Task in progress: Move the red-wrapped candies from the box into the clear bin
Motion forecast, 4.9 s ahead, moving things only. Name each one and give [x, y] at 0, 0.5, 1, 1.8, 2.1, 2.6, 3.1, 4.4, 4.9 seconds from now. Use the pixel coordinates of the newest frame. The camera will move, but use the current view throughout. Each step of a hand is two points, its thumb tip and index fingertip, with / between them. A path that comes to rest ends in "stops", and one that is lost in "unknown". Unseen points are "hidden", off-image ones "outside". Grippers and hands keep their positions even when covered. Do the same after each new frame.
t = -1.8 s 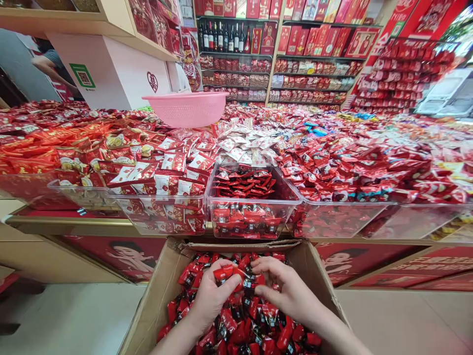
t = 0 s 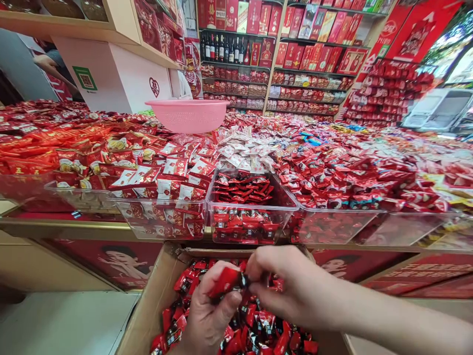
red-wrapped candy: [228, 282] [274, 184] hidden hidden hidden hidden hidden hidden hidden
red-wrapped candy: hidden [235, 293] [233, 295] [234, 294] [232, 282] [244, 265] [250, 186] hidden hidden
left hand: [236, 294]/[233, 270] [246, 294]/[248, 284] [246, 293]/[247, 291] [245, 295]/[246, 291] [234, 289]/[236, 280] [245, 275]/[234, 250] [239, 300]/[244, 296] [228, 322]/[234, 309] unknown
right hand: [261, 285]/[259, 285] [285, 187]/[276, 188] [274, 209]/[271, 210] [263, 226]/[268, 223] [266, 215]/[268, 216] [246, 260]/[245, 264] [256, 182]/[254, 183] [238, 192]/[236, 194] [259, 311]/[246, 290]

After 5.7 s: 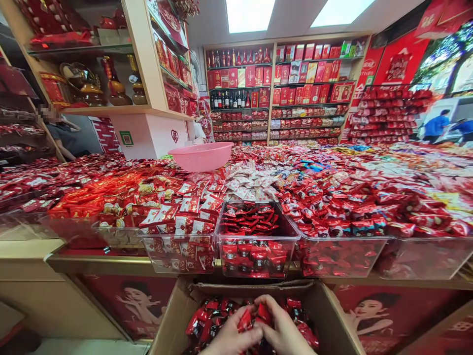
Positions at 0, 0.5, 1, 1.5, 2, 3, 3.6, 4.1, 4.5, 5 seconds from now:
red-wrapped candy: [262, 314] [260, 315] [257, 316] [254, 317] [253, 305] [255, 232] hidden hidden hidden hidden
handful of red-wrapped candies: [245, 320] [241, 318] [243, 321] [239, 327] [245, 332] [239, 330] stops
left hand: [259, 328]/[262, 309] [250, 321]/[249, 315] [244, 315]/[240, 325] [253, 334]/[252, 319] [255, 314]/[258, 309] [235, 303]/[239, 309] [238, 308]/[240, 314] [237, 306]/[239, 313] stops

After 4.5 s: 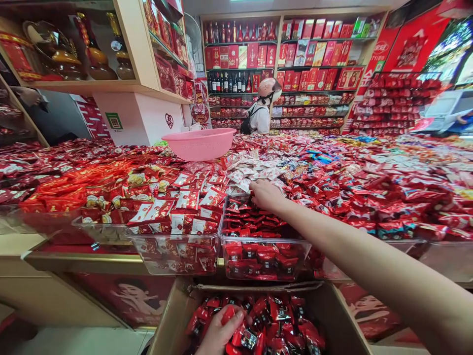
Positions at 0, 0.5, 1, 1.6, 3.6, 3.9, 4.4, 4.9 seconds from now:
handful of red-wrapped candies: [242, 335] [243, 337] [239, 334] [252, 325] [250, 316] [246, 320] [258, 324] [255, 339]
red-wrapped candy: hidden hidden hidden hidden [272, 299] [267, 292] [286, 295] [270, 309]
left hand: [242, 310]/[244, 316] [241, 311]/[242, 314] [240, 311]/[241, 311] [262, 310]/[256, 288] [260, 305]/[254, 299] [253, 306]/[247, 295] [275, 317]/[263, 295] [264, 310]/[276, 318]
right hand: [255, 196]/[253, 192] [245, 200]/[245, 199] [242, 196]/[244, 194] [272, 306]/[274, 294] [276, 230]/[277, 232] [280, 235]/[282, 240] [290, 303]/[287, 300] [279, 297]/[273, 297]

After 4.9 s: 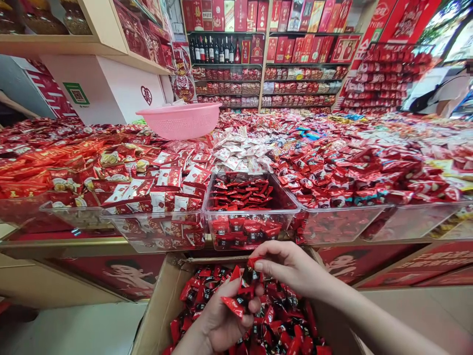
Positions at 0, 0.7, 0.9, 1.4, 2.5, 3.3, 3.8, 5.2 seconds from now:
handful of red-wrapped candies: [236, 299] [243, 295] [243, 294] [243, 286] [241, 306] [236, 305] [238, 308] [249, 276]
red-wrapped candy: hidden hidden hidden hidden [241, 272] [256, 199] hidden hidden
left hand: [245, 275]/[257, 280] [250, 280]/[249, 278] [250, 281]/[249, 278] [245, 285]/[244, 268] [244, 273]/[247, 269] [239, 275]/[241, 273] [243, 280]/[245, 276] [248, 281]/[241, 267]
right hand: [258, 263]/[253, 263] [263, 194]/[259, 194] [264, 201]/[263, 201] unknown

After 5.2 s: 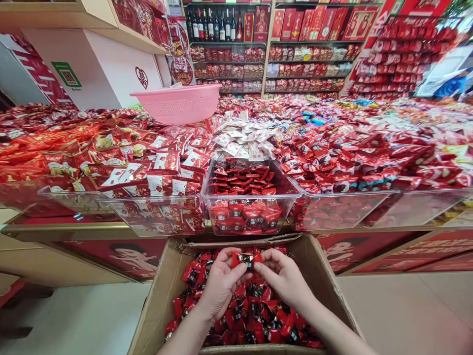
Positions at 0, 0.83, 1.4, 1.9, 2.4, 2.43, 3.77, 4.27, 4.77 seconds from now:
handful of red-wrapped candies: [247, 259] [243, 179] hidden hidden hidden hidden hidden hidden hidden
left hand: [246, 263]/[240, 250] [253, 281]/[252, 271] [255, 283]/[254, 273] stops
right hand: [258, 264]/[258, 260] [247, 188]/[244, 188] [249, 196]/[242, 196] [268, 198]/[266, 200] unknown

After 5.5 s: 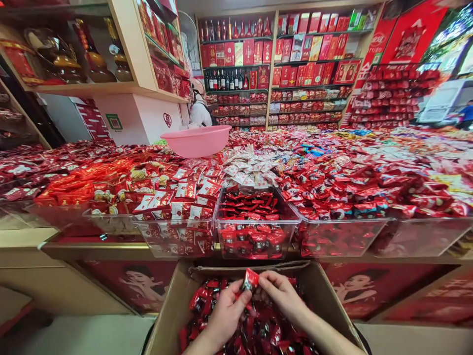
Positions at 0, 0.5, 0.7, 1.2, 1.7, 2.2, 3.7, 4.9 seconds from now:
red-wrapped candy: [250, 281] [256, 282] [254, 287] [263, 190] hidden hidden hidden hidden
left hand: [254, 297]/[258, 286] [252, 292]/[254, 280] [251, 293]/[250, 287] [255, 311]/[261, 308] [253, 328]/[264, 324] [252, 330]/[263, 327] unknown
right hand: [261, 285]/[259, 295] [265, 282]/[263, 287] [263, 283]/[266, 279] [264, 200]/[263, 191] [241, 222]/[240, 218] [246, 224]/[246, 224] [240, 325]/[229, 311] [256, 314]/[259, 315]

